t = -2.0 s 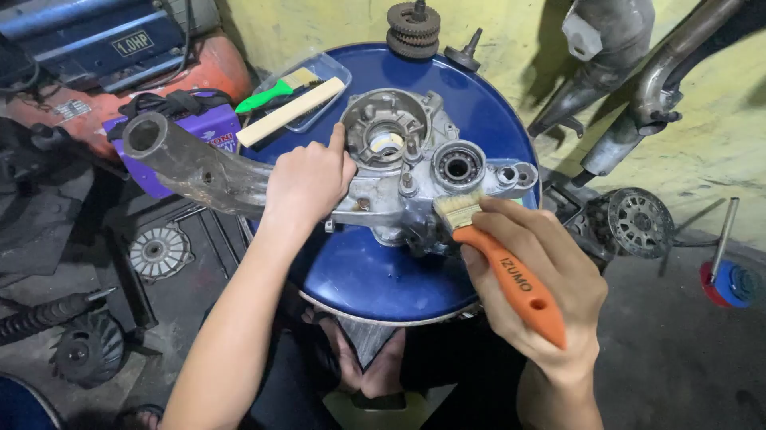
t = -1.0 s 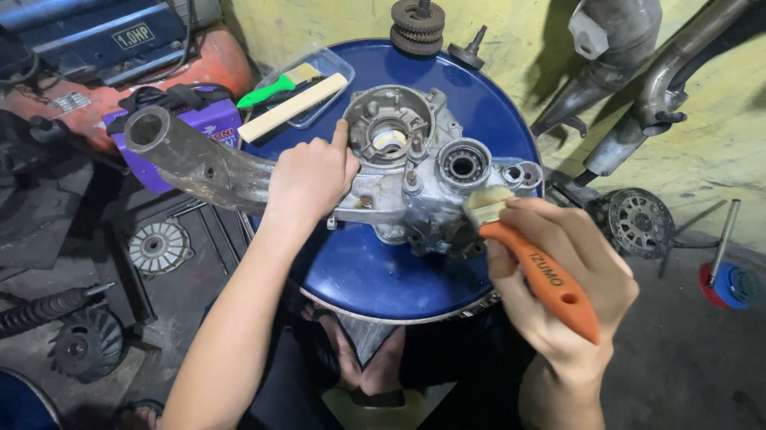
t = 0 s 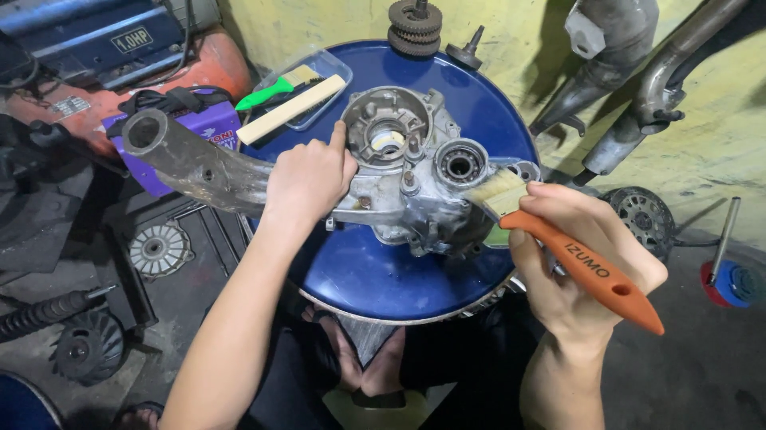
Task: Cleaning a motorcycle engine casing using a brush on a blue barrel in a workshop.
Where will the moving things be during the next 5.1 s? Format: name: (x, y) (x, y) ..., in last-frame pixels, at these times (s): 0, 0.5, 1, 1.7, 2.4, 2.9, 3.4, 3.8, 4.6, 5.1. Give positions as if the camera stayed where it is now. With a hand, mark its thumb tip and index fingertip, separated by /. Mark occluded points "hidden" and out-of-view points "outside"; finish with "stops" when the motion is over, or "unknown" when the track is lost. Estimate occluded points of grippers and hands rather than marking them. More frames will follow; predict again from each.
orange-handled paintbrush: (560, 244) (542, 260) (510, 268) (555, 254) (478, 272) (489, 257) (498, 231) (506, 233) (486, 248) (466, 240)
right hand: (517, 215)/(528, 202) (509, 218)/(511, 220) (470, 236)/(470, 232) (519, 223)/(527, 210) (452, 237)/(458, 229) (459, 226)/(471, 207) (463, 206)/(467, 189) (463, 206)/(470, 202) (459, 224)/(465, 205) (443, 224)/(452, 198)

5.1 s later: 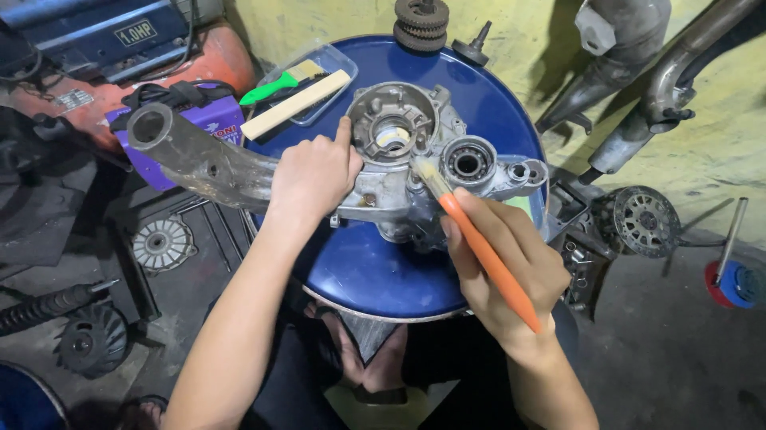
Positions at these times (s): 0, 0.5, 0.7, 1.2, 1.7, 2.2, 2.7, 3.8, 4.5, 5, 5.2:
orange-handled paintbrush: (474, 240) (490, 276) (508, 283) (554, 270) (521, 272) (490, 272) (501, 271) (538, 265) (505, 275) (504, 274) (528, 265)
right hand: (451, 224)/(461, 197) (460, 256)/(462, 234) (479, 254)/(480, 239) (527, 233)/(530, 226) (491, 239)/(485, 228) (459, 239)/(461, 229) (466, 238)/(466, 236) (507, 228)/(501, 232) (474, 242)/(468, 236) (465, 240)/(462, 241) (488, 238)/(481, 228)

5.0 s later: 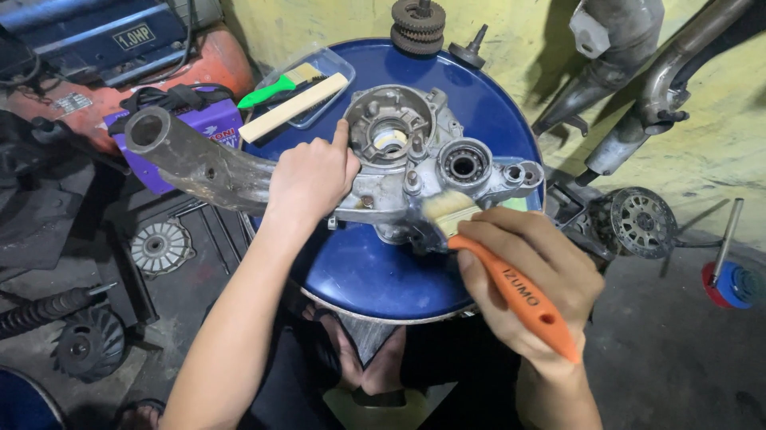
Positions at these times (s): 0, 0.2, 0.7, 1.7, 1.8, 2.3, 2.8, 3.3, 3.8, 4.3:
orange-handled paintbrush: (502, 274) (525, 265) (554, 256) (502, 272) (499, 272) (470, 276) (530, 268) (578, 258) (517, 276) (551, 258)
right hand: (463, 240)/(460, 242) (486, 238)/(479, 229) (518, 224)/(517, 214) (470, 241)/(471, 228) (467, 242)/(470, 232) (438, 250)/(434, 235) (487, 235)/(486, 233) (537, 218)/(543, 209) (479, 240)/(474, 235) (506, 222)/(509, 216)

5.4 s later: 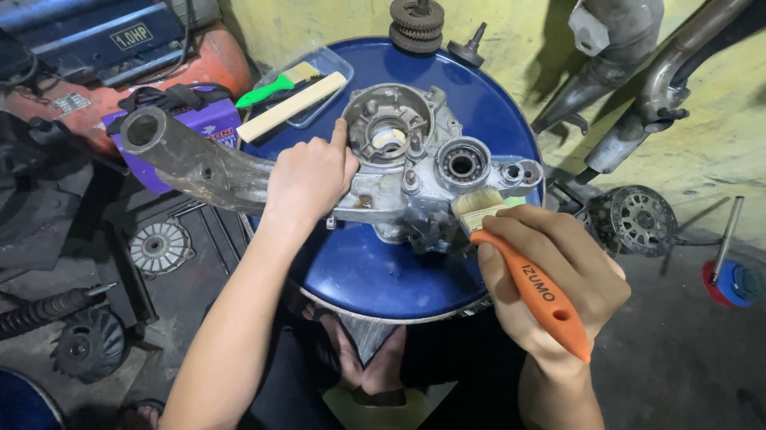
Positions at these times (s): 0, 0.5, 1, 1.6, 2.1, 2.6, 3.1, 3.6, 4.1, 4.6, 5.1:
orange-handled paintbrush: (522, 268) (505, 272) (493, 275) (544, 262) (576, 263) (501, 277) (494, 278) (559, 253) (590, 248) (520, 273) (500, 260)
right hand: (488, 233)/(484, 229) (472, 240)/(467, 236) (456, 246)/(452, 240) (502, 223)/(502, 219) (530, 226)/(536, 210) (469, 249)/(463, 234) (461, 248)/(459, 234) (524, 214)/(527, 207) (552, 201)/(560, 210) (495, 227)/(504, 248) (477, 226)/(485, 236)

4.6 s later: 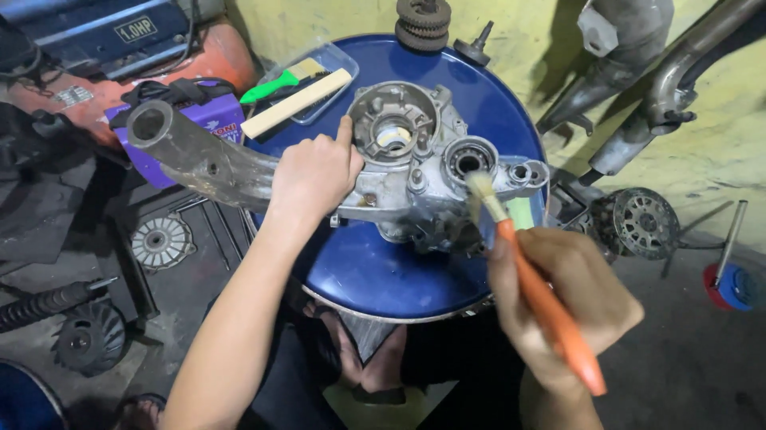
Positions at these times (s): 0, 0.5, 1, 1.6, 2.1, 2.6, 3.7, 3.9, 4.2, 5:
orange-handled paintbrush: (528, 275) (508, 261) (553, 265) (578, 256) (538, 269) (499, 278) (565, 257) (582, 262) (559, 261) (498, 280)
right hand: (503, 228)/(512, 249) (485, 227)/(492, 237) (523, 221)/(532, 238) (555, 211)/(556, 228) (513, 227)/(521, 248) (472, 237)/(481, 258) (539, 215)/(545, 238) (555, 218)/(566, 232) (535, 215)/(537, 235) (469, 246)/(473, 258)

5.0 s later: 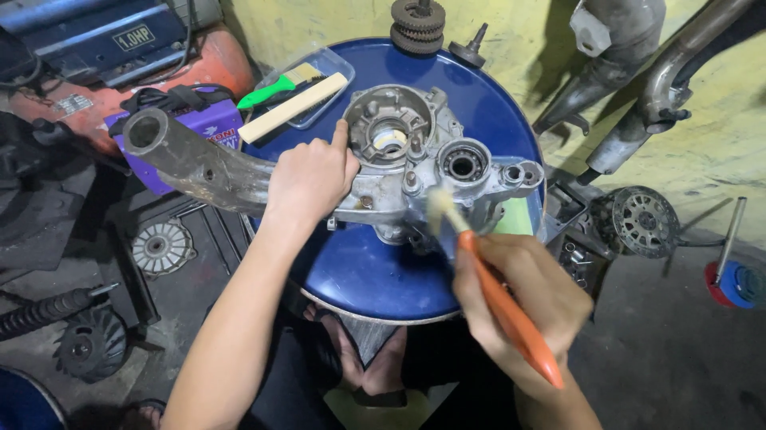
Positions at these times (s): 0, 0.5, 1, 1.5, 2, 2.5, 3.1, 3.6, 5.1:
orange-handled paintbrush: (490, 279) (503, 266) (554, 260) (563, 257) (527, 266) (495, 281) (467, 267) (483, 258) (541, 255)
right hand: (460, 247)/(465, 258) (480, 233)/(488, 247) (526, 218)/(535, 240) (543, 214)/(549, 229) (505, 228)/(513, 244) (475, 244)/(491, 252) (447, 235)/(459, 246) (462, 229)/(474, 241) (518, 220)/(525, 234)

